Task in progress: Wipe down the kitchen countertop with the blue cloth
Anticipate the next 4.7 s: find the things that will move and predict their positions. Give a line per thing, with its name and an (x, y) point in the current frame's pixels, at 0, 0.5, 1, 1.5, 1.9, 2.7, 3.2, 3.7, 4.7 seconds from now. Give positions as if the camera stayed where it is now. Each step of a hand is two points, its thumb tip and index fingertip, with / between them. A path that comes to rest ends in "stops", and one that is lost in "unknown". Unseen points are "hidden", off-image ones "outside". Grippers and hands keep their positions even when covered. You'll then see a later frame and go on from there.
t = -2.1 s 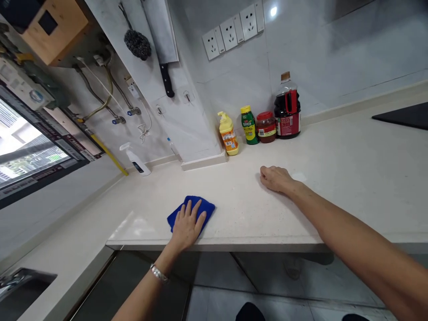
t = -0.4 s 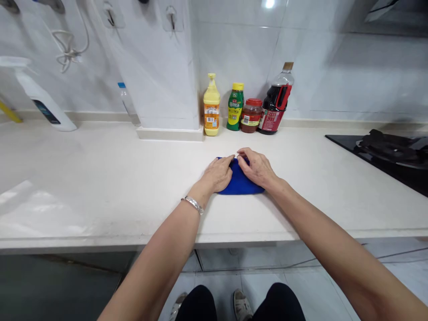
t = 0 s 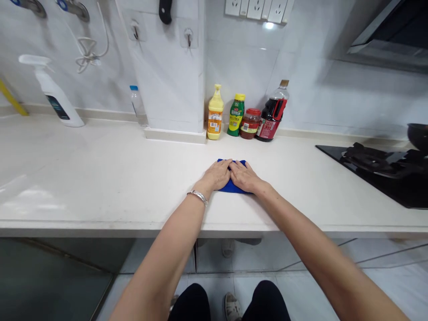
blue cloth: (233, 177) (235, 189) (234, 201) (232, 187) (232, 176) (239, 177) (258, 200) (209, 188) (238, 167)
left hand: (228, 170)/(232, 161) (232, 182)/(237, 171) (231, 195)/(234, 181) (229, 180)/(232, 168) (229, 168)/(231, 158) (145, 180)/(152, 178) (107, 190)/(111, 190) (105, 191)/(109, 193) (99, 188)/(105, 192)
right hand: (229, 172)/(227, 163) (234, 185)/(229, 173) (234, 197)/(228, 185) (231, 181)/(225, 175) (231, 170)/(225, 165) (239, 172)/(236, 166) (252, 198)/(247, 185) (202, 187)/(199, 176) (232, 162)/(233, 157)

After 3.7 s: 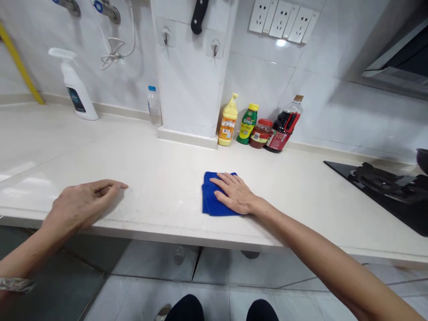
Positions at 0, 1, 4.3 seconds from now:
blue cloth: (221, 193) (248, 175) (325, 206)
right hand: (214, 192)/(210, 181) (242, 169)/(243, 165) (321, 201)/(316, 192)

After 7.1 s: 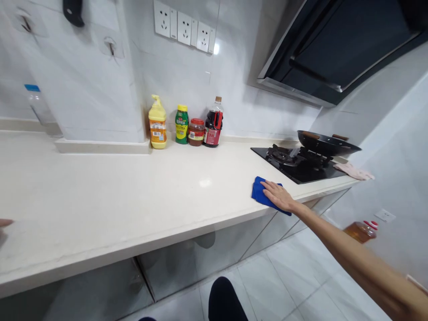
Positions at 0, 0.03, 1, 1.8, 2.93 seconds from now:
blue cloth: (269, 194) (267, 195) (131, 183) (181, 169) (194, 216)
right hand: (263, 191)/(260, 184) (261, 193)/(257, 185) (115, 182)/(120, 174) (173, 165)/(176, 161) (184, 217)/(185, 201)

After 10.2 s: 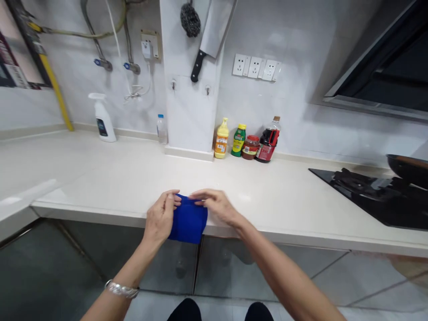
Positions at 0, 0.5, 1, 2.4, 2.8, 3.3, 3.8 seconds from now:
blue cloth: (188, 218) (184, 217) (136, 217) (66, 214) (56, 212) (50, 212) (19, 220)
left hand: (174, 195)/(180, 193) (201, 224)/(202, 209) (148, 224)/(155, 210) (70, 211)/(84, 202) (63, 207)/(70, 198) (59, 199)/(65, 196) (18, 206)/(16, 210)
right hand: (203, 204)/(190, 200) (222, 190)/(218, 190) (221, 191)/(221, 192) (218, 190)/(218, 193) (218, 190)/(217, 192) (220, 189)/(219, 192) (222, 189)/(221, 191)

